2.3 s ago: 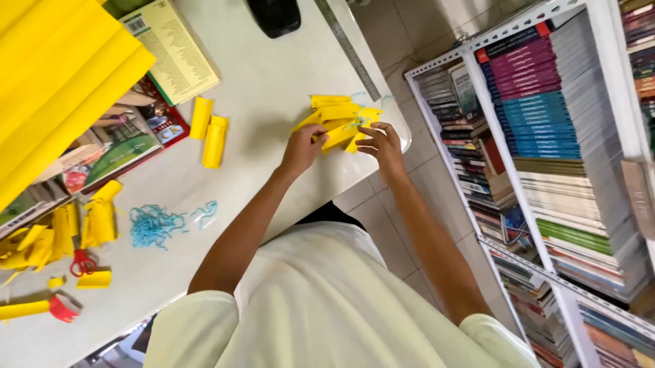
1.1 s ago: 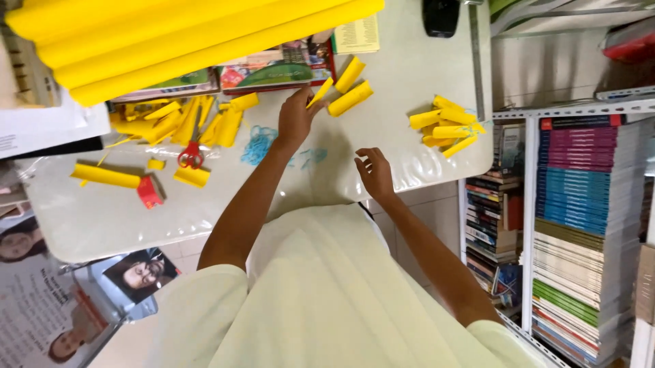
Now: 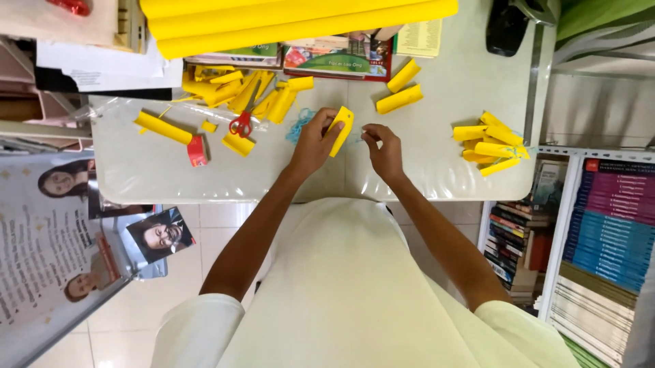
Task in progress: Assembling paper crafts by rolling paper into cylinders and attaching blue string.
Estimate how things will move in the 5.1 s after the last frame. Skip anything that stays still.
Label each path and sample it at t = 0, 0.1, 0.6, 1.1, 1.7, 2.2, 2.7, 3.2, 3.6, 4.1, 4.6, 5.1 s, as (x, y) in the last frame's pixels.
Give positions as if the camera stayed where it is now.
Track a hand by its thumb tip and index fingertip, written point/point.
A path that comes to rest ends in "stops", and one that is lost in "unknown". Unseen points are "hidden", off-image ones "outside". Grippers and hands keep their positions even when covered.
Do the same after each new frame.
yellow paper roll: (341, 130) (345, 129) (362, 128) (363, 127) (361, 133) (357, 129) (355, 124) (359, 124) (359, 129) (362, 128) (359, 125) (358, 120)
short blue string: (359, 139) (369, 138) (370, 138) (377, 141) (369, 146) (360, 131) (363, 127) stops
left hand: (342, 124)/(340, 118) (346, 123)/(343, 112) (362, 132)/(365, 119) (366, 149)/(375, 129) (361, 126)/(357, 122) (347, 113)/(345, 111) (345, 118)/(341, 114) (356, 127)/(353, 123) (349, 118)/(345, 116) (346, 116)/(342, 115) stops
right hand: (364, 135)/(366, 128) (371, 135)/(373, 129) (374, 133)/(376, 127) (379, 130)/(372, 129) (371, 140)/(366, 131) (370, 141)/(365, 140) (376, 141)/(376, 138) (381, 134)/(381, 130) (374, 142)/(371, 135) (374, 143)/(374, 135) (375, 144)/(376, 138) (384, 142)/(383, 135)

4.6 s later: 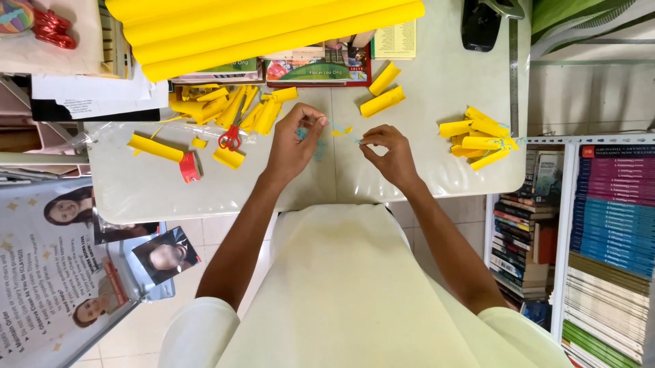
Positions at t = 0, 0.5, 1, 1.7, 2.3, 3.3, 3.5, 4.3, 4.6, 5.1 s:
yellow paper roll: (342, 131) (340, 126) (350, 137) (356, 150) (353, 145) (356, 140) (357, 143) (353, 143) (340, 140) (331, 140)
short blue string: (348, 136) (350, 133) (359, 137) (360, 146) (363, 149) (366, 144) (369, 142) (360, 138) (344, 137) (337, 132)
left hand: (325, 121)/(320, 120) (324, 122)/(320, 120) (350, 140)/(346, 136) (358, 140)/(357, 133) (350, 126)/(352, 118) (355, 138)/(354, 137) (359, 145)/(357, 144) (354, 141)/(356, 138) (340, 138)/(340, 136) (333, 133)/(332, 131)
right hand: (362, 148)/(362, 142) (369, 145)/(367, 138) (368, 139)/(366, 133) (362, 144)/(356, 137) (364, 137)/(358, 140) (367, 136)/(363, 130) (370, 133)/(366, 131) (362, 141)/(360, 136) (349, 143)/(347, 134) (372, 116)/(375, 88)

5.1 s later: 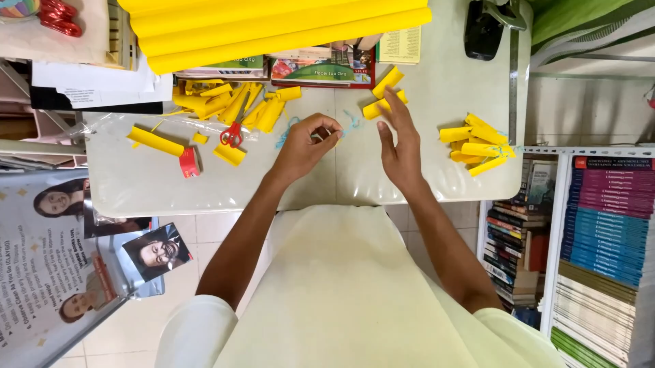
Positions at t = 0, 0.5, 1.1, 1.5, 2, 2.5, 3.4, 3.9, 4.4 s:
yellow paper roll: (337, 142) (345, 142) (349, 149) (339, 150) (338, 154) (339, 154) (340, 140) (356, 147) (361, 163)
short blue string: (343, 134) (352, 135) (355, 138) (354, 139) (354, 144) (351, 143) (360, 132) (363, 142) (370, 145)
left hand: (340, 135)/(338, 133) (347, 141)/(347, 138) (349, 143)/(349, 138) (348, 142)/(350, 141) (350, 140)/(352, 142) (349, 141)/(351, 139) (333, 136)/(333, 138) (355, 136)/(354, 137) (360, 142)/(359, 138)
right hand: (380, 120)/(384, 93) (354, 138)/(349, 134) (360, 136)/(356, 134) (359, 141)/(359, 135) (356, 149)/(354, 139) (357, 147)/(355, 140) (381, 133)/(384, 134) (372, 149)/(375, 128) (369, 151)/(370, 141)

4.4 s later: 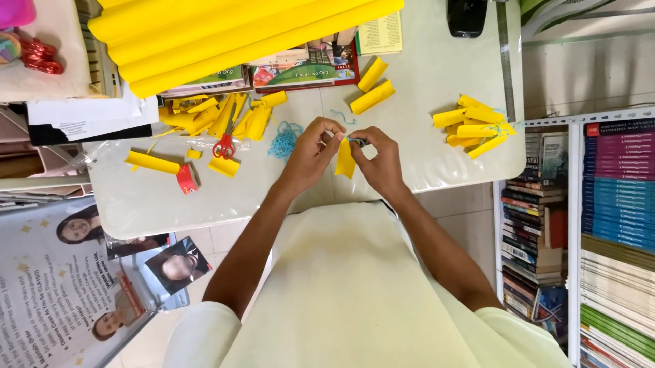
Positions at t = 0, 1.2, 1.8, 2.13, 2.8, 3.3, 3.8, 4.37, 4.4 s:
yellow paper roll: (345, 159) (340, 161) (342, 156) (335, 150) (347, 156) stops
short blue string: (352, 140) (343, 144) (339, 138) (340, 143) (346, 139) (341, 139) (336, 138) (329, 135) (329, 136)
left hand: (340, 139)/(339, 134) (336, 144)/(336, 138) (330, 134)/(322, 134) (333, 133)/(324, 134) (334, 140)/(331, 127) (324, 129)/(316, 132) (316, 124)/(310, 130) stops
right hand: (352, 146)/(352, 136) (342, 151)/(341, 139) stops

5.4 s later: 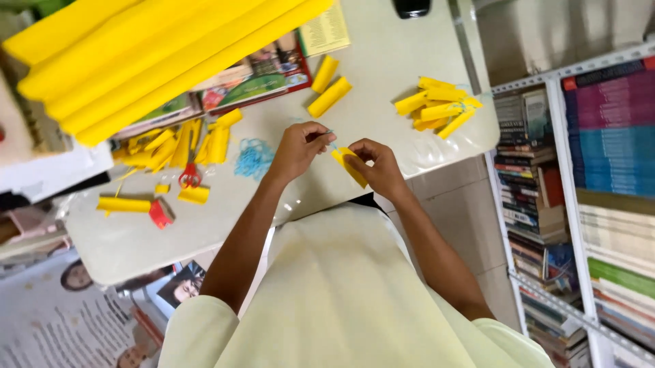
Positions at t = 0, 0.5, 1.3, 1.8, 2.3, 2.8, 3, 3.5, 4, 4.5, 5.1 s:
yellow paper roll: (350, 166) (428, 124) (435, 112) stops
yellow paper roll: (330, 97) (330, 97) (328, 99) (286, 104) (246, 149) (288, 143) (288, 145) (283, 156) (283, 162) (295, 176) (285, 176)
short blue string: (333, 142) (456, 110) (464, 98) hidden hidden hidden hidden hidden hidden hidden hidden
short blue string: (299, 121) (299, 121) (299, 121) (299, 121) (312, 127) (305, 137) (308, 148) (288, 144) (285, 153) (284, 156) (280, 157)
left hand: (334, 136)/(330, 141) (406, 136)/(403, 132) (312, 107)/(301, 95) (278, 111)/(276, 107) (240, 143)/(242, 153) (283, 143)/(284, 132) (282, 144)/(283, 132) (280, 153)/(281, 141) (272, 152)/(284, 148) (296, 152)/(302, 149) (290, 164)/(292, 148)
right hand: (347, 157)/(348, 154) (433, 123)/(443, 118) (430, 126)/(441, 107) (345, 135)/(348, 133) (316, 125)/(319, 122) (322, 125)/(318, 118) (318, 128)/(318, 125) (304, 136)/(303, 123) (310, 143)/(298, 138) (303, 151)/(295, 145) (303, 153)/(298, 145)

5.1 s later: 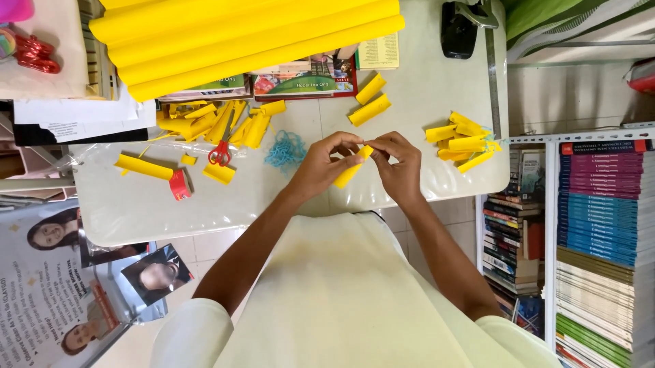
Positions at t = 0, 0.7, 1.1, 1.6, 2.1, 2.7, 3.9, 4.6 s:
yellow paper roll: (352, 167) (365, 170) (364, 172) (361, 174) (354, 169) (348, 171) (352, 162) (358, 171)
left hand: (360, 156)/(361, 143) (356, 149)/(366, 146) (355, 150)/(363, 148) (354, 150)/(359, 155) (346, 142)/(351, 144) (345, 141)/(349, 140) (359, 166)/(358, 153) (349, 163)/(355, 156)

